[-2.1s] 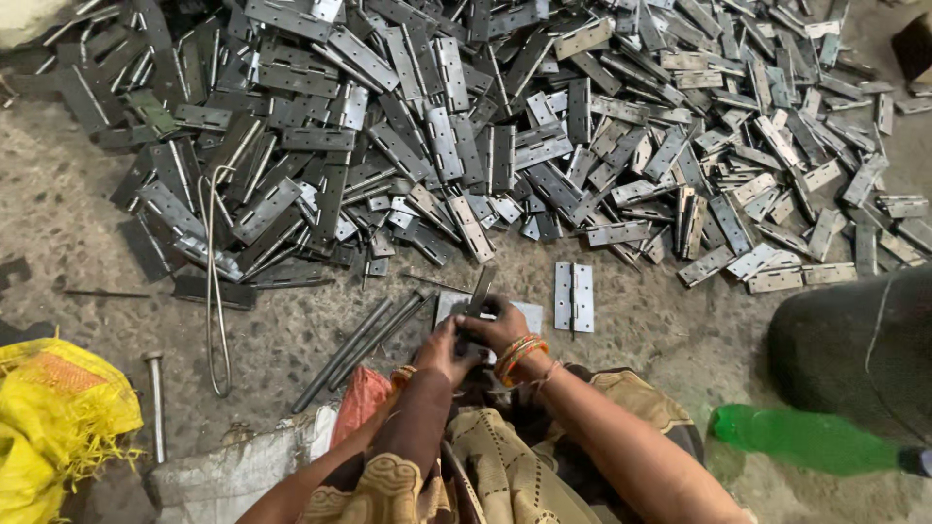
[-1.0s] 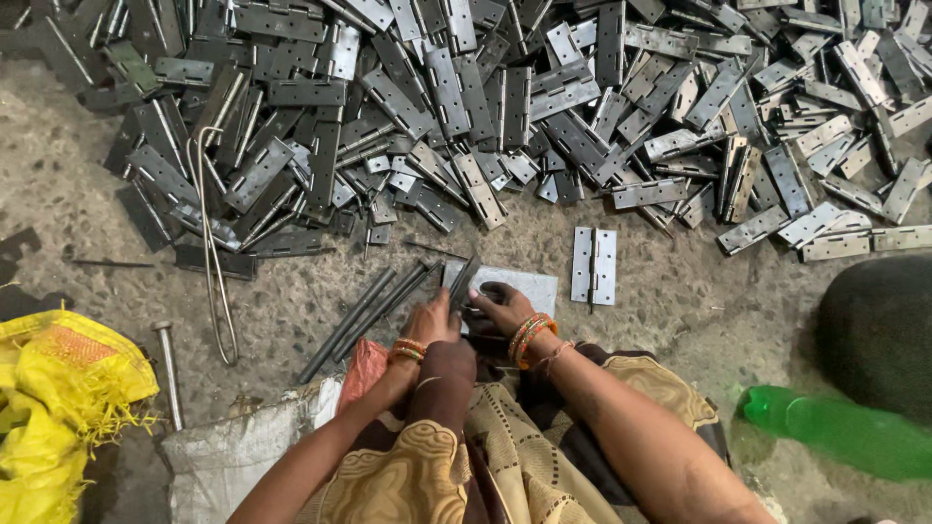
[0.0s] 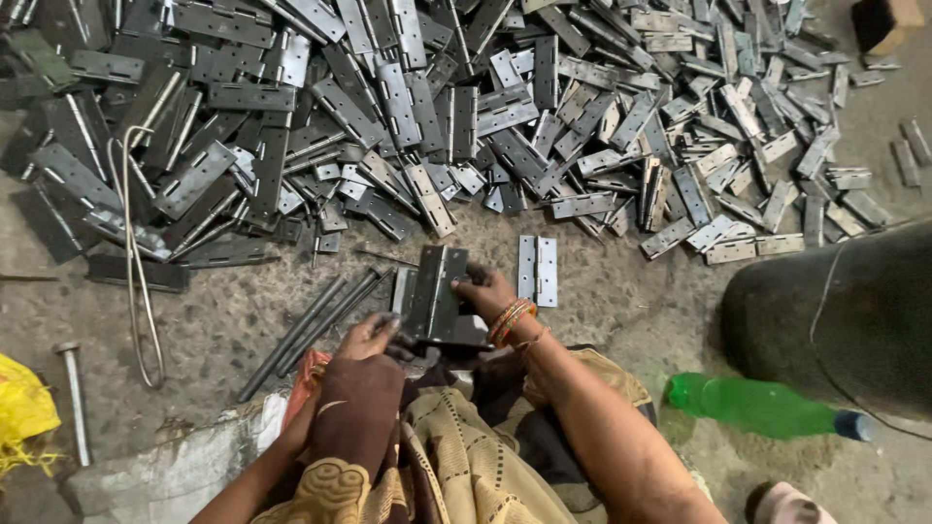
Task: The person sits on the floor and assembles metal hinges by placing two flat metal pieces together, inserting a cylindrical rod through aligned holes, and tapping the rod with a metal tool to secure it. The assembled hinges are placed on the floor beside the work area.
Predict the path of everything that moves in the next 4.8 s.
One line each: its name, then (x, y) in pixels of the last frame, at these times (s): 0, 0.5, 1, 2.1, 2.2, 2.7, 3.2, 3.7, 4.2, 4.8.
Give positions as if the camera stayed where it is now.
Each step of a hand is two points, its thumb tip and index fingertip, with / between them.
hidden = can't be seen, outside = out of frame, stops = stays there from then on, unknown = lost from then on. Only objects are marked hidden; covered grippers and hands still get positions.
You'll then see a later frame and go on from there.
steel butt hinge: (437, 293) (538, 272) (526, 270) (533, 266) (534, 266) (534, 266) (534, 266) (534, 266) (534, 266) hidden
steel butt hinge: (430, 199) (430, 199) (430, 199) (456, 241) (441, 273) (406, 281) (410, 275) (423, 301) (413, 309) (522, 264)
left hand: (398, 322)/(400, 320) (389, 326)/(388, 322) (367, 337)/(362, 332) (382, 329)/(373, 294) (399, 313)/(401, 269) (408, 295)/(396, 276) (405, 296)/(395, 283) (419, 330)/(401, 311) (396, 313)/(387, 302) (384, 332)/(391, 331)
right hand: (455, 282)/(457, 267) (547, 259)/(547, 241) (519, 233)/(525, 214) (473, 243)/(472, 233) (475, 266)/(467, 258) (477, 262)/(468, 263) (454, 282)/(456, 277) (424, 294)/(424, 300) (432, 304)/(427, 299) (526, 252)/(528, 237)

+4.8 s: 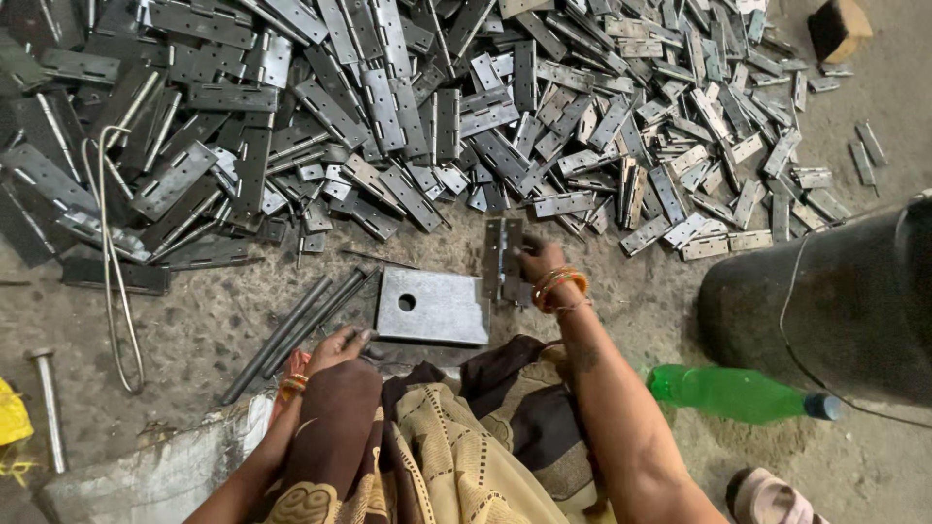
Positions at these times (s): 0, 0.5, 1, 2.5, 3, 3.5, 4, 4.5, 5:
steel butt hinge: (412, 198) (412, 198) (412, 198) (402, 195) (392, 277) (414, 281) (421, 277) (416, 275) (451, 258)
left hand: (370, 331)/(377, 330) (371, 327)/(372, 328) (389, 297)/(381, 284) (383, 212)/(377, 208) (389, 308)/(372, 287) (416, 310)/(400, 298) (408, 299)/(395, 282) (390, 290)/(377, 277) (384, 293)/(390, 297)
right hand: (509, 250)/(511, 236) (534, 242)/(545, 235) (455, 253)/(454, 239) (465, 260)/(460, 245) (424, 297)/(418, 290) (416, 277)/(414, 282) (435, 270)/(424, 279) (434, 265)/(426, 272) (468, 243)/(463, 253)

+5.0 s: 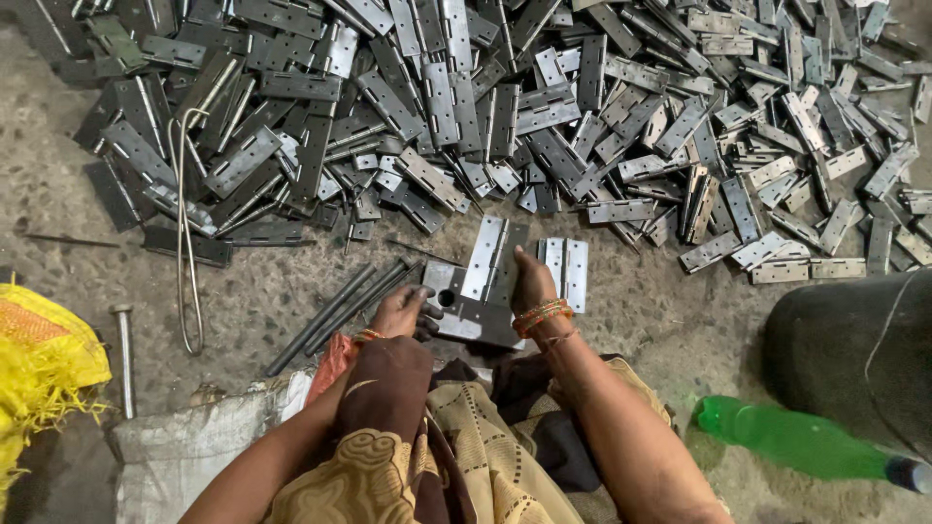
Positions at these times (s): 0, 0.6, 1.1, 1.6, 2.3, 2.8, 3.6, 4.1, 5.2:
steel butt hinge: (495, 261) (564, 273) (573, 271) (557, 270) (554, 269) (554, 269) (554, 269) (554, 269) hidden
steel butt hinge: (434, 180) (434, 180) (440, 180) (424, 186) (473, 213) (445, 280) (457, 275) (463, 271) (548, 270)
left hand: (425, 288)/(431, 293) (426, 275)/(420, 271) (428, 191)/(443, 173) (415, 201)/(421, 191) (445, 243)/(439, 227) (421, 306)/(424, 284) (432, 278)/(425, 278) (438, 273)/(444, 270) (325, 201)/(303, 178)
right hand: (514, 246)/(509, 255) (573, 266)/(572, 263) (582, 247)/(588, 230) (557, 245)/(558, 228) (558, 239)/(559, 220) (485, 281)/(490, 272) (468, 278)/(466, 271) (478, 274)/(477, 276) (579, 244)/(587, 233)

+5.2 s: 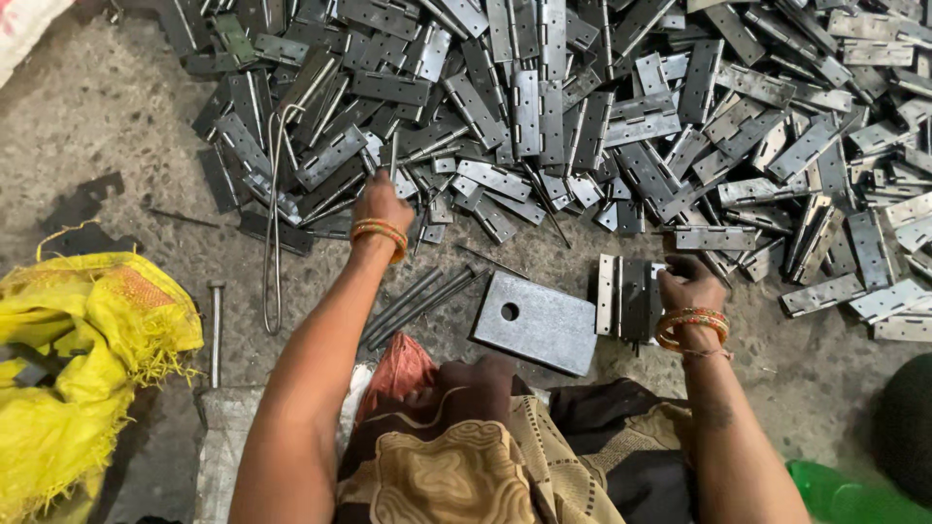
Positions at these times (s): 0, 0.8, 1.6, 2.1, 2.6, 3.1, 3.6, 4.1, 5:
dark steel butt hinge: (390, 160) (503, 285) (534, 283) (543, 290) (621, 298) (606, 284) (593, 272) (591, 269) (593, 278)
steel butt hinge: hidden hidden hidden hidden hidden (306, 207) (368, 233) (448, 202) (526, 287)
left hand: (402, 201)/(384, 177) (485, 303)/(487, 284) (512, 301)/(509, 292) (515, 289)/(522, 291) (366, 236)/(351, 223) (344, 224)/(305, 191) (388, 248)/(376, 243) (461, 238)/(444, 216) (517, 308)/(494, 292)
right hand: (663, 269)/(672, 257) (569, 292)/(565, 278) (535, 286)/(539, 279) (562, 293)/(562, 291) (637, 293)/(638, 292) (655, 284)/(663, 275) (585, 282)/(588, 271) (583, 275)/(580, 264) (526, 291)/(524, 291)

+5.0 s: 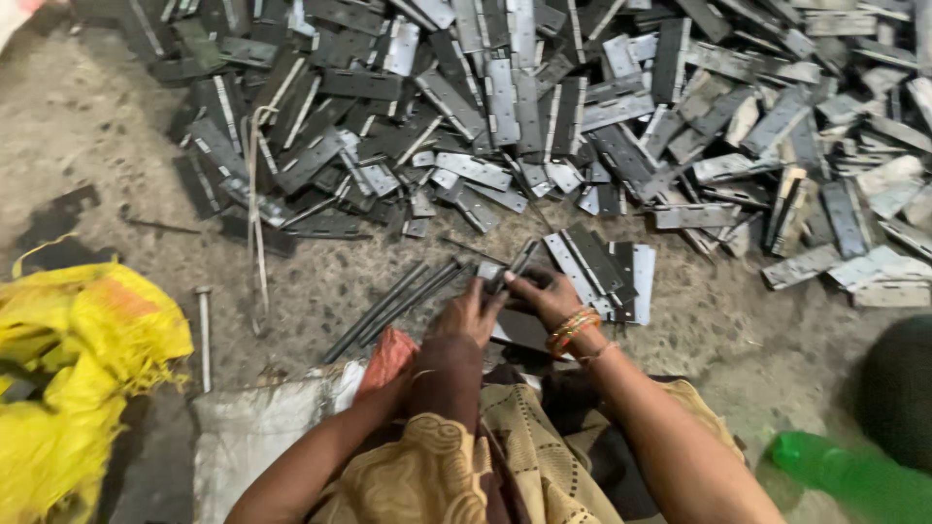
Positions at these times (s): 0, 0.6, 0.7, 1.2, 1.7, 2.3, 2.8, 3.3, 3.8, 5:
steel butt hinge: (510, 274) (521, 274) (531, 272) (594, 274) (576, 249) stops
steel butt hinge: hidden hidden hidden hidden (400, 137) (452, 222) (485, 273) (513, 298) (557, 282) (590, 254)
left hand: (504, 296)/(481, 281) (507, 271)/(517, 277) (510, 276)/(512, 278) (370, 216)/(355, 200) (404, 150)/(398, 113) (447, 227)/(444, 219) (474, 273)/(469, 255) (504, 329)/(495, 299) (347, 279)/(366, 278) (365, 288)/(368, 279)
right hand: (511, 278)/(510, 279) (540, 271)/(551, 281) (551, 269)/(560, 281) (605, 265)/(614, 257) (625, 252)/(632, 235) (599, 252)/(591, 236) (545, 275)/(539, 260) (520, 286)/(518, 292) (578, 268)/(572, 270) (608, 237)/(588, 233)

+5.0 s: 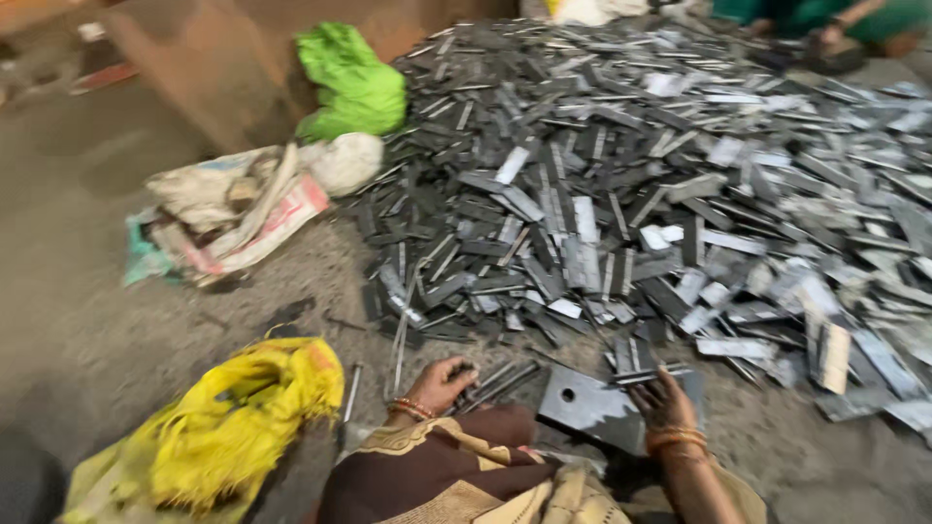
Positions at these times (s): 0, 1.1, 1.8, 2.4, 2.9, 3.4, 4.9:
steel butt hinge: (650, 377) (655, 356) (592, 391) (590, 409) (584, 394) (592, 405) (591, 407)
left hand: (474, 373)/(476, 369) (505, 322)/(498, 314) (566, 401)/(564, 399) (565, 412)/(565, 405) (506, 382)/(499, 381) (520, 390)/(515, 389) (461, 413)/(455, 408)
right hand: (660, 359)/(647, 361) (682, 339)/(679, 343) (593, 395)/(605, 382) (596, 407)/(603, 398) (589, 398)/(596, 374) (565, 464)/(558, 443) (614, 438)/(616, 425)

